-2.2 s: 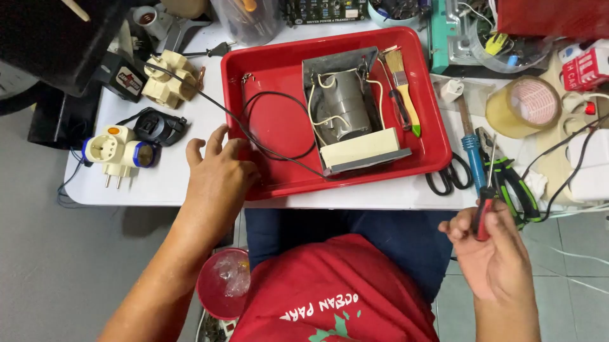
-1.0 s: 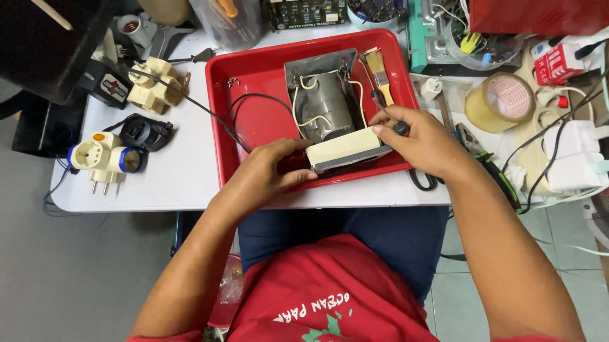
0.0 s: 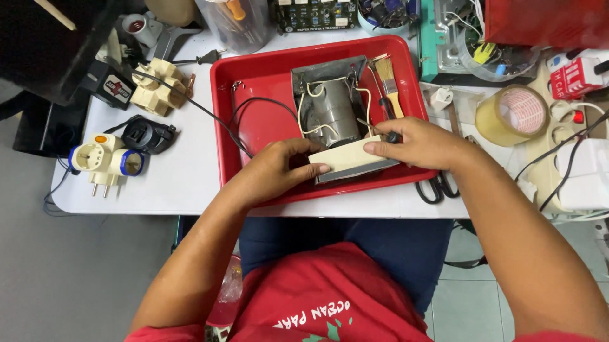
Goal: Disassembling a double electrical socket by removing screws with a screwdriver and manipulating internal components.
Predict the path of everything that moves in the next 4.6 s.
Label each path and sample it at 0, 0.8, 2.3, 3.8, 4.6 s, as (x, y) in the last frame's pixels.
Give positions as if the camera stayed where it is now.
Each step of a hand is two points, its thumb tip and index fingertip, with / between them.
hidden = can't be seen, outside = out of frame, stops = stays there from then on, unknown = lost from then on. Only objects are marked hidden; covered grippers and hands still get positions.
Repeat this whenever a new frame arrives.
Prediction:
red and black screwdriver: (391, 137) (423, 113) (434, 69) (419, 9) outside
cream double electrical socket: (346, 157) (357, 138) (349, 71) (339, 27) (337, 22)
left hand: (331, 172)/(329, 154) (333, 152)/(328, 124) (303, 48)/(307, 72) (286, 32)/(306, 44) (267, 51)/(287, 57)
right hand: (369, 146)/(372, 148) (393, 108)/(379, 121) (382, 100)/(398, 17) (376, 27)/(377, 10) outside/(375, 19)

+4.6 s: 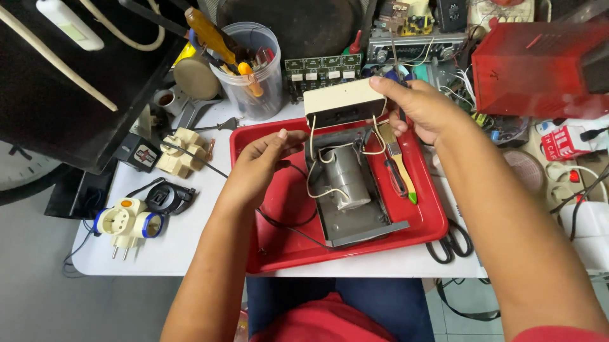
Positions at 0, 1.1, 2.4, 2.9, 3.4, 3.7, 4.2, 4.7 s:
red and black screwdriver: (402, 84) (421, 99) (433, 183) (433, 183) (433, 186) (434, 188) (428, 204) (431, 204)
cream double electrical socket: (344, 102) (349, 121) (358, 185) (356, 187) (359, 192) (362, 193) (368, 206) (365, 211)
left hand: (285, 131)/(302, 132) (305, 140)/(316, 135) (324, 204)/(322, 179) (321, 208)/(322, 180) (325, 211)/(319, 181) (331, 215)/(321, 185) (341, 237)/(329, 203) (339, 250)/(318, 211)
right hand: (369, 82)/(379, 102) (385, 117)/(373, 101) (398, 199)/(386, 152) (399, 196)/(387, 158) (398, 196)/(391, 161) (406, 199)/(398, 165) (403, 216)/(394, 178) (402, 217)/(392, 185)

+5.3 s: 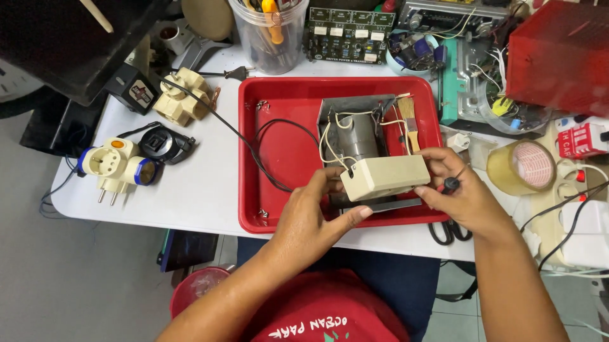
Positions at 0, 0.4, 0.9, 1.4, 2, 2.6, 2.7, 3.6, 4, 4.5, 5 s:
red and black screwdriver: (451, 184) (442, 193) (451, 188) (445, 189) (437, 213) (389, 224) (377, 225) (299, 223) (298, 220) (360, 211) (460, 165)
cream double electrical socket: (385, 177) (376, 177) (383, 180) (379, 184) (375, 186) (352, 173) (348, 169) (316, 158) (316, 155) (310, 151) (309, 140)
grey metal chassis with cylinder and wires: (361, 143) (361, 143) (361, 143) (361, 143) (367, 146) (362, 136) (364, 134) (359, 154) (359, 156) (355, 158) (355, 158)
left hand: (368, 212)/(346, 172) (360, 195)/(341, 170) (359, 197)/(348, 182) (357, 196)/(347, 188) (355, 197)/(342, 188) (331, 169)/(321, 155) (322, 161)/(315, 148) (310, 125)/(309, 126) (315, 123)/(312, 127) (315, 110)/(315, 126) (311, 97)/(317, 110)
right hand: (418, 191)/(414, 158) (411, 195)/(411, 155) (420, 197)/(415, 158) (418, 198)/(408, 166) (412, 213)/(416, 205) (369, 212)/(384, 210) (360, 211)/(376, 211) (289, 202)/(307, 212) (285, 203)/(308, 211) (340, 190)/(363, 193) (437, 153)/(443, 158)

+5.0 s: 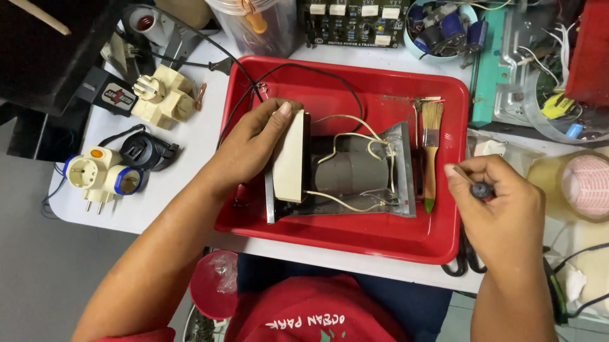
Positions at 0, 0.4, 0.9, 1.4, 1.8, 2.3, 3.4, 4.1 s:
red and black screwdriver: (480, 189) (472, 181) (482, 177) (391, 115) (407, 137) (414, 153) (404, 89) (377, 133)
cream double electrical socket: (290, 156) (295, 152) (290, 154) (288, 151) (288, 151) (289, 150) (334, 176) (339, 179)
grey metal chassis with cylinder and wires: (348, 173) (348, 173) (348, 173) (348, 173) (348, 173) (349, 175) (381, 135) (365, 150)
left hand: (288, 107)/(303, 117) (299, 98)/(305, 110) (287, 100)/(309, 112) (279, 98)/(310, 113) (278, 97)/(304, 124) (277, 96)/(286, 133) (304, 183)/(322, 146) (310, 197)/(319, 153)
right hand: (452, 171)/(459, 177) (444, 164)/(449, 172) (449, 158)/(452, 168) (379, 126)/(377, 118) (394, 141)/(375, 126) (393, 151)/(405, 146) (407, 107)/(416, 61) (382, 152)/(400, 105)

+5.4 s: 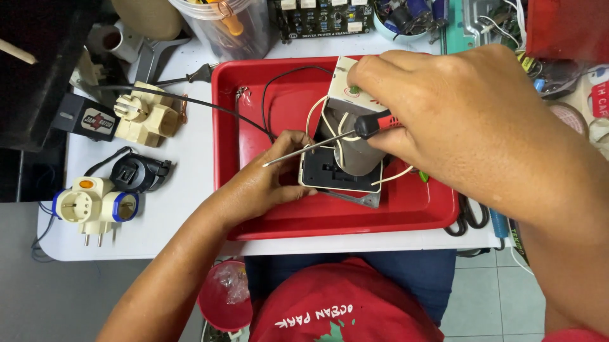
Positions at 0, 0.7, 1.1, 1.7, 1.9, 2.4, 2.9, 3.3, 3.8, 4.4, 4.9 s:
red and black screwdriver: (366, 125) (372, 85) (375, 49) (343, 43) (333, 48) (327, 49) (418, 116) (440, 147) (429, 148) (435, 167) (443, 176)
cream double electrical socket: (341, 170) (340, 169) (341, 174) (337, 159) (338, 161) (340, 153) (344, 143) (351, 141) (340, 145) (334, 137) (340, 148)
grey metal chassis with cylinder and wires: (357, 138) (366, 125) (368, 112) (348, 103) (342, 102) (341, 99) (348, 106) stops
left hand: (315, 192)/(316, 153) (318, 188)/(315, 150) (318, 166)/(312, 151) (312, 123)/(292, 155) (312, 125)/(311, 153) (312, 120)/(313, 147) (314, 113)/(314, 139) (324, 109)/(313, 132) (326, 104)/(310, 118) (319, 109)/(304, 126) (312, 123)/(319, 117)
right hand: (367, 128)/(374, 91) (383, 101)/(393, 65) (386, 68)/(371, 36) (355, 60)/(343, 48) (344, 63)/(330, 52) (340, 62)/(321, 47) (403, 119)/(391, 95) (415, 145)/(405, 130) (402, 151)/(392, 134) (439, 186)/(425, 167) (454, 187)/(442, 185)

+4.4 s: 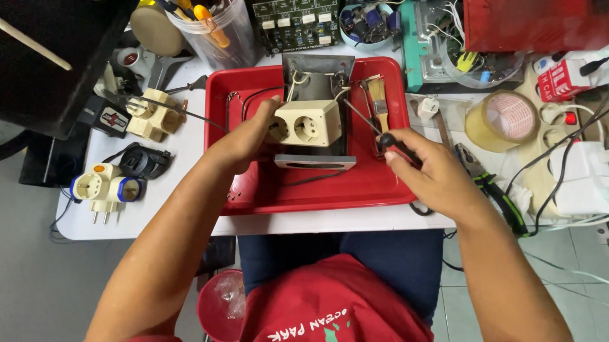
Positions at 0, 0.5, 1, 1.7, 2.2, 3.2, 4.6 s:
red and black screwdriver: (386, 140) (399, 152) (399, 151) (401, 143) (403, 141) (403, 143) (408, 135)
left hand: (284, 93)/(283, 119) (277, 103)/(293, 109) (279, 101)/(304, 115) (283, 103)/(305, 125) (283, 101)/(305, 128) (283, 103)/(300, 139) (283, 101)/(296, 142)
right hand: (391, 155)/(379, 141) (407, 158)/(402, 161) (407, 157)/(398, 157) (407, 146)/(402, 150) (409, 143)/(416, 157) (409, 149)/(411, 156) (420, 140)/(410, 144)

